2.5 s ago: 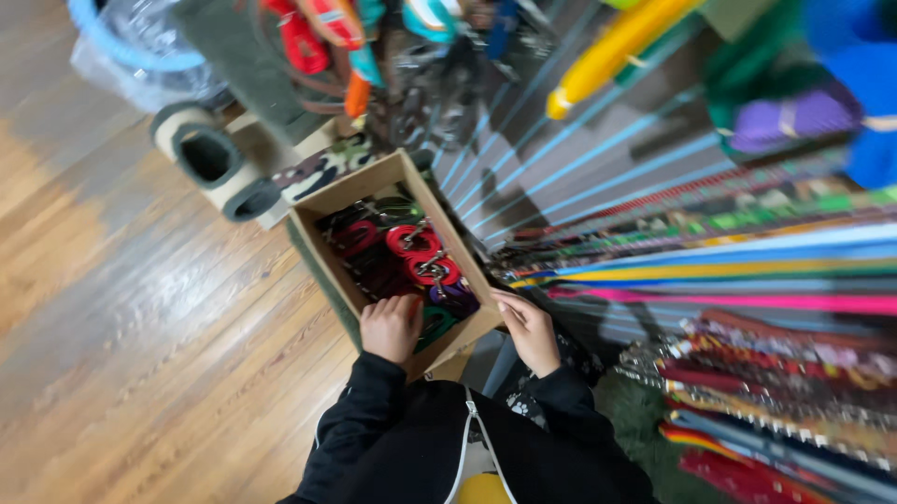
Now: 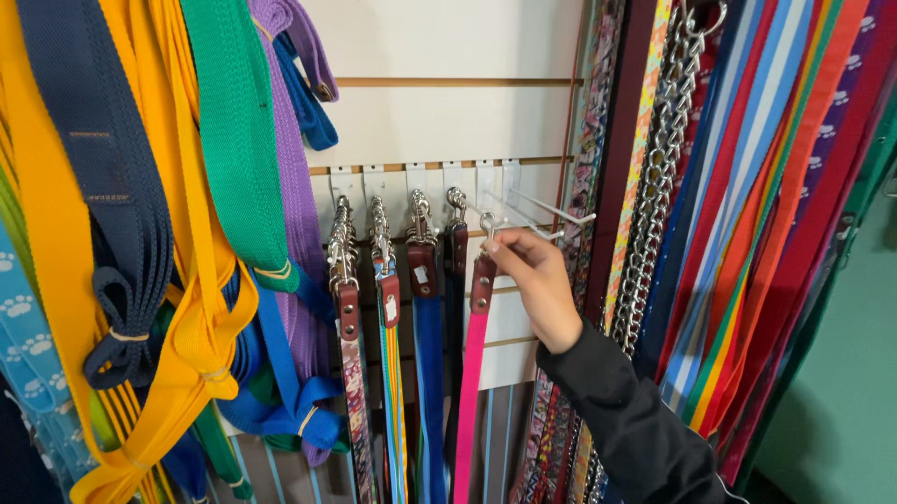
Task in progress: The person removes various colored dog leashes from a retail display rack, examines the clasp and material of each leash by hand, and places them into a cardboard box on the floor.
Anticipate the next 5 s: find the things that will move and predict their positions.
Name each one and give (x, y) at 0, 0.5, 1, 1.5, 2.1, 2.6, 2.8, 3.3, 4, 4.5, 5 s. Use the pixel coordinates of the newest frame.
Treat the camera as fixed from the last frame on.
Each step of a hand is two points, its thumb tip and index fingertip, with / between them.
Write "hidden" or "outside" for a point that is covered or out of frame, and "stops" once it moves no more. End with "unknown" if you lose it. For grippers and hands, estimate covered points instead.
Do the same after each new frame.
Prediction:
pink dog leash: (472, 364) (509, 387) outside outside outside outside outside outside outside outside outside
right hand: (489, 243)/(488, 247) (519, 271)/(520, 279) (530, 460)/(521, 459) outside outside outside outside outside outside outside outside

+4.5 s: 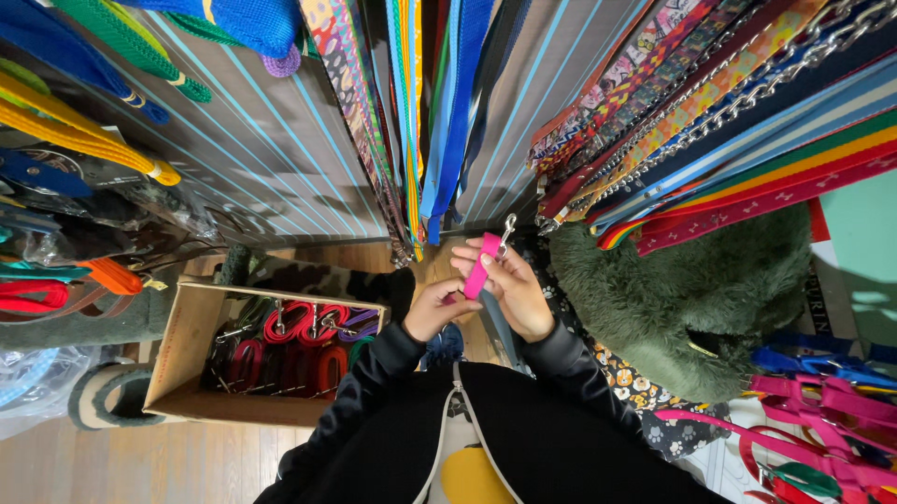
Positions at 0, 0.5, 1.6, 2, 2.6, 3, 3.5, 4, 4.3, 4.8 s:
pink dog leash: (479, 269) (469, 282) (485, 262) (490, 257) (467, 281) (487, 272) (499, 255) (490, 266) (472, 287) (493, 273)
left hand: (486, 307)/(474, 304) (468, 260)/(474, 237) (486, 299)/(473, 293) (487, 298)/(488, 296) (467, 240)/(481, 234) (478, 270)/(488, 262) (490, 313)/(480, 284) (482, 282)/(484, 275) (467, 238)/(486, 234) (490, 285)/(495, 275)
right hand: (483, 255)/(471, 236) (457, 284)/(451, 261) (485, 251)/(482, 226) (489, 258)/(485, 224) (459, 303)/(448, 283) (508, 252)/(472, 251) (499, 249)/(496, 222) (486, 275)/(476, 245) (464, 305)/(449, 294) (503, 259)/(490, 267)

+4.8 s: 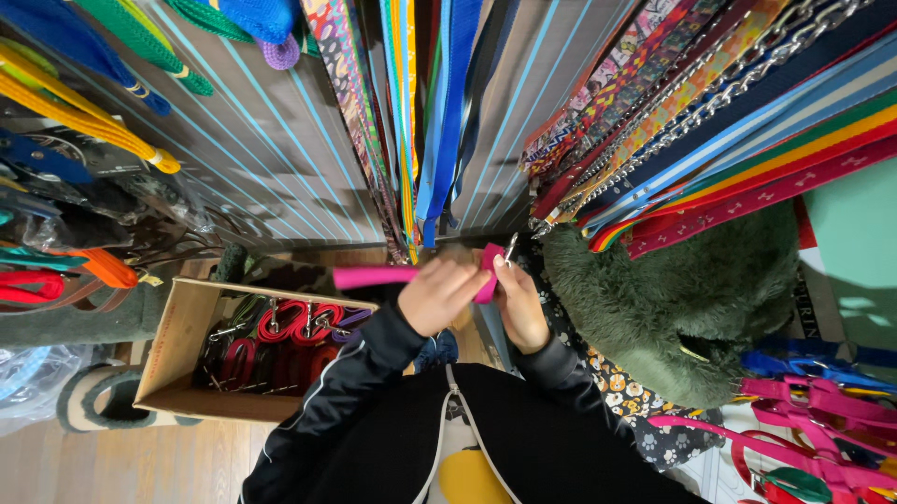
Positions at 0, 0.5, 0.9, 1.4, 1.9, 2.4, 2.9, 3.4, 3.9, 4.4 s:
pink dog leash: (486, 273) (489, 258) (473, 269) (427, 274) (345, 313) (310, 349) (295, 363) (303, 369) (352, 372) (358, 376)
left hand: (483, 285)/(488, 274) (476, 303)/(471, 282) (471, 308)/(463, 298) (436, 320)/(417, 277) (371, 341)/(320, 277) (344, 360)/(293, 330) (322, 360)/(273, 357) (268, 420)/(229, 405) (269, 408)/(225, 416) (270, 411)/(226, 416)
right hand: (496, 259)/(483, 268) (488, 255)/(489, 231) (473, 267)/(469, 242) (423, 288)/(415, 262) (348, 320)/(330, 320) (322, 356)/(318, 342) (304, 379)/(298, 361) (323, 370)/(315, 359) (358, 359)/(360, 354) (358, 369)/(365, 362)

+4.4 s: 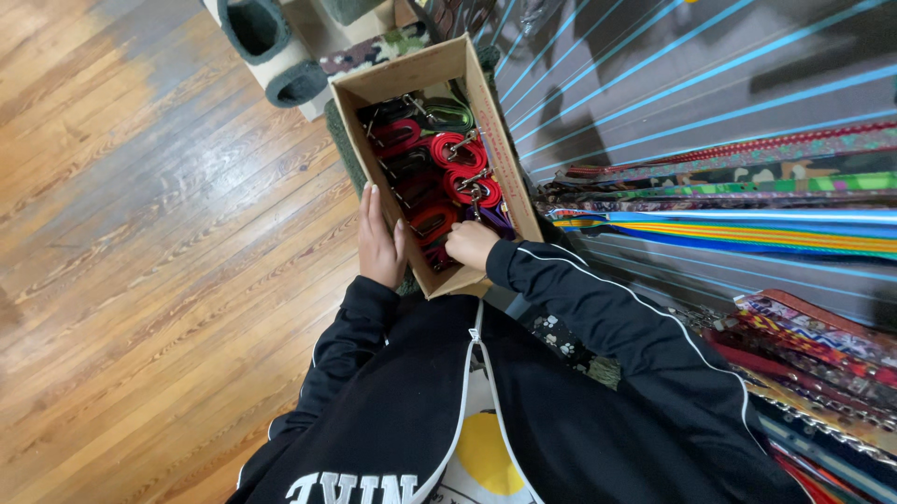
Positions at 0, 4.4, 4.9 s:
pink dog leash: (440, 253) hidden (526, 298)
black dog leash: hidden outside (747, 408)
left hand: (400, 221)/(377, 186) (673, 338)/(679, 338) (708, 397)/(687, 403)
right hand: (446, 249)/(455, 252) outside (798, 399)/(783, 395)

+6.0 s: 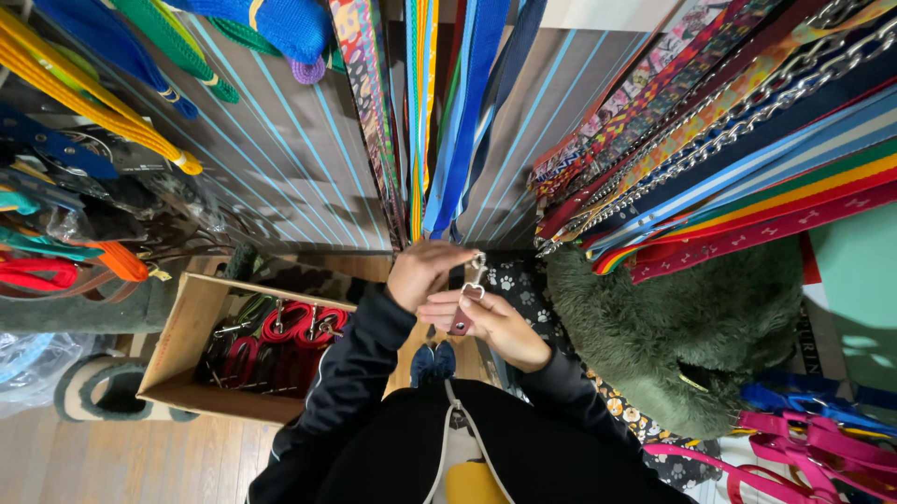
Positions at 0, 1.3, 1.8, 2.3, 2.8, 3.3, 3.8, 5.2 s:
black dog leash: (465, 297) (471, 276) (469, 282) (455, 298) (469, 300) (478, 282) (487, 275) (466, 300)
left hand: (457, 258)/(476, 248) (459, 314)/(462, 296) (476, 317)/(464, 315) (461, 266)/(473, 253) (472, 296)/(484, 274) (480, 325)/(462, 290) (480, 316)/(484, 303) (465, 289)/(472, 261)
right hand: (448, 295)/(430, 290) (474, 254)/(453, 239) (465, 266)/(448, 244) (444, 313)/(425, 293) (466, 296)/(453, 284) (494, 257)/(473, 236) (484, 271)/(474, 238) (460, 295)/(449, 281)

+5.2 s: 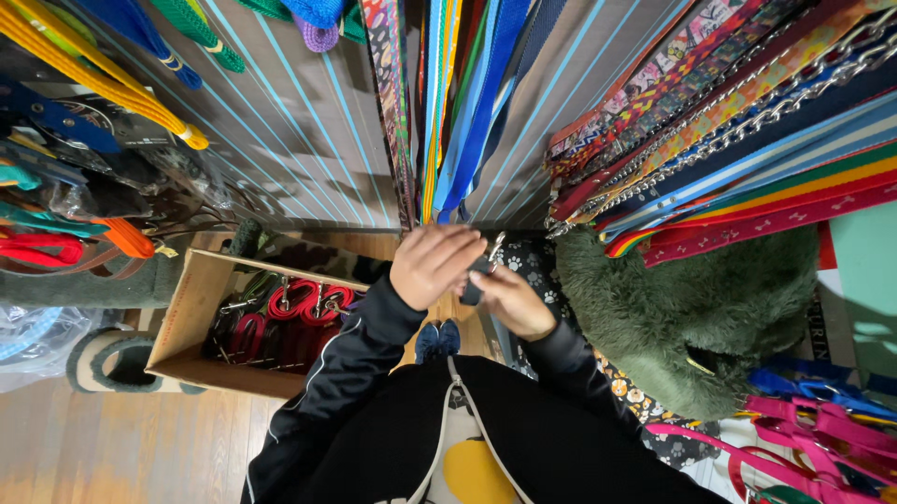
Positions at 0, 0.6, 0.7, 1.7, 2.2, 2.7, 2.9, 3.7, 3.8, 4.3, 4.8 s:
black dog leash: (475, 281) (500, 257) (498, 260) (472, 280) (484, 277) (496, 265) (492, 266) (476, 274) (473, 275) (467, 279) (446, 278)
left hand: (475, 271)/(483, 242) (472, 301)/(467, 287) (481, 308)/(475, 285) (478, 241)/(492, 231) (489, 272)/(490, 248) (494, 298)/(473, 286) (504, 307)/(501, 291) (470, 303)/(465, 304) (467, 302)/(464, 303) (478, 311)/(469, 275) (463, 319)/(436, 243)
right hand: (468, 276)/(458, 262) (519, 233)/(494, 213) (510, 238)/(494, 210) (452, 299)/(442, 283) (474, 280)/(462, 262) (508, 243)/(490, 225) (499, 244)/(487, 221) (485, 257)/(465, 236) (481, 259)/(462, 238) (471, 273)/(447, 256) (454, 287)/(444, 273)

